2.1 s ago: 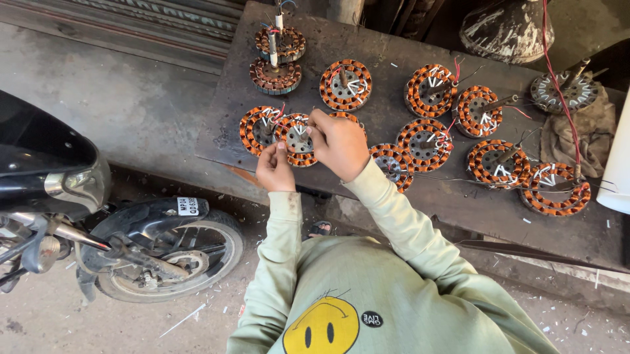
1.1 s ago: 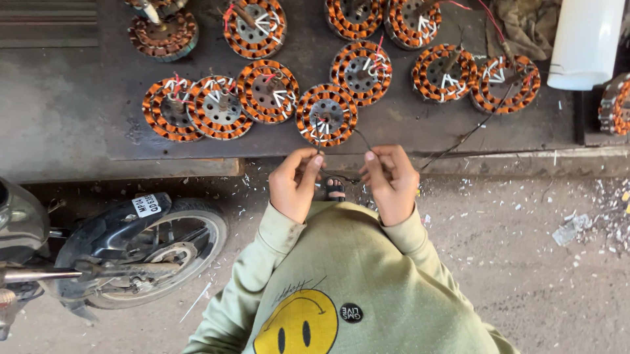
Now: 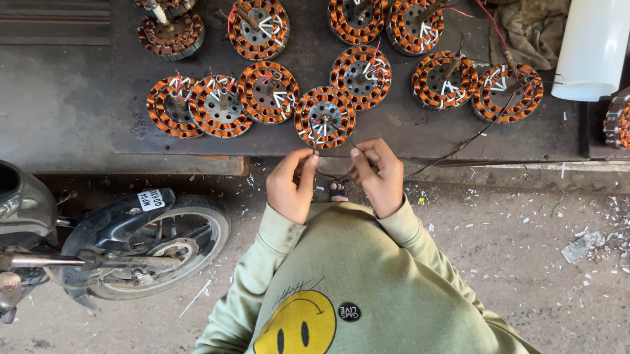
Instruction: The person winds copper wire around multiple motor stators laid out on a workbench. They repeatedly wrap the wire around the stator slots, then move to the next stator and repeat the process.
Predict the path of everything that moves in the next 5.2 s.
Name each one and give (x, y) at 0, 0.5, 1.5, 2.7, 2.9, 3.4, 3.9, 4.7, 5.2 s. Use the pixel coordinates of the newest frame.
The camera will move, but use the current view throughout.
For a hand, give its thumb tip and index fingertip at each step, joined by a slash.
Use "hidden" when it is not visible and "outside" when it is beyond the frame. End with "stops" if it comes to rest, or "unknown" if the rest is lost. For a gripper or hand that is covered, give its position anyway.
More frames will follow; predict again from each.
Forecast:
left hand: (316, 159)/(313, 152) (320, 159)/(317, 152) (322, 158)/(319, 153) (298, 162)/(297, 155) (299, 163)/(297, 156) (299, 154)/(300, 149) (285, 151)/(285, 148) (300, 155)/(299, 148) (302, 163)/(305, 156)

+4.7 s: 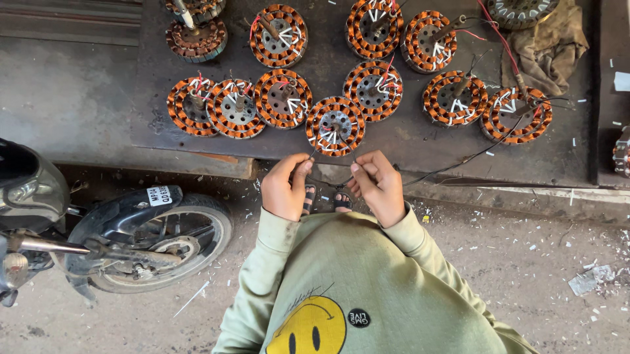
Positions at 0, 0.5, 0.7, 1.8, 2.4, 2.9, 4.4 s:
left hand: (309, 160)/(308, 154) (310, 168)/(313, 162) (310, 166)/(313, 161) (300, 156)/(298, 148) (299, 155)/(297, 148) (296, 154)/(295, 148) (292, 150)/(292, 144)

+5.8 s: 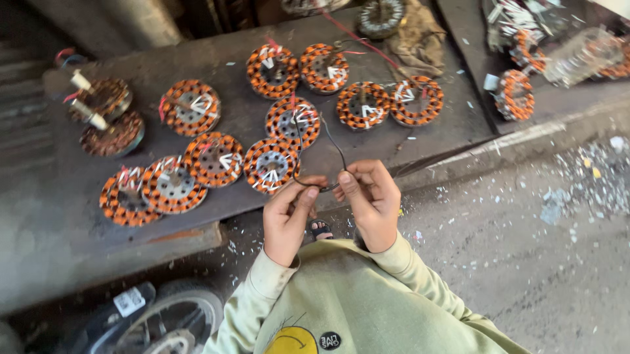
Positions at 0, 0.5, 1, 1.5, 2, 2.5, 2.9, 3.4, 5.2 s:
black two-lead test wire: (340, 184) (361, 188) (440, 152) (449, 149) (515, 169) (564, 187) (579, 162) (571, 138) hidden
copper-wound stator with white sleeves: (272, 165) (272, 165) (272, 165) (272, 165) (257, 167) (323, 168) (441, 47) (434, 60) (452, 51)
left hand: (314, 190)/(321, 183) (339, 195)/(347, 192) (421, 169)/(427, 165) (390, 165)/(384, 157) (250, 149)/(253, 154) (315, 158)/(319, 176) (445, 29)/(436, 43) (442, 40)/(437, 46) outside
right hand: (345, 176)/(348, 173) (373, 183)/(371, 183) (446, 166)/(430, 164) (498, 134)/(497, 125) (598, 148)/(572, 160) outside outside outside/(629, 123) unknown

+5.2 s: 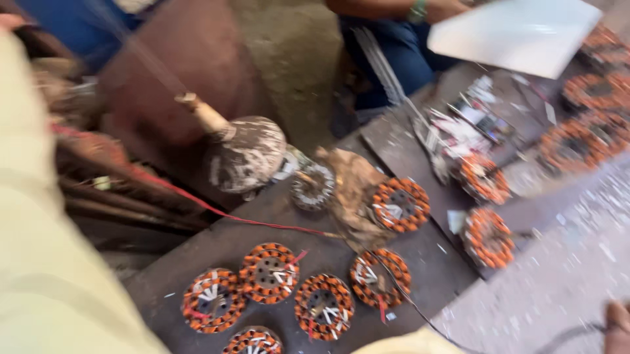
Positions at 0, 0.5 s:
left hand: (71, 79)/(37, 65) outside/(501, 277)

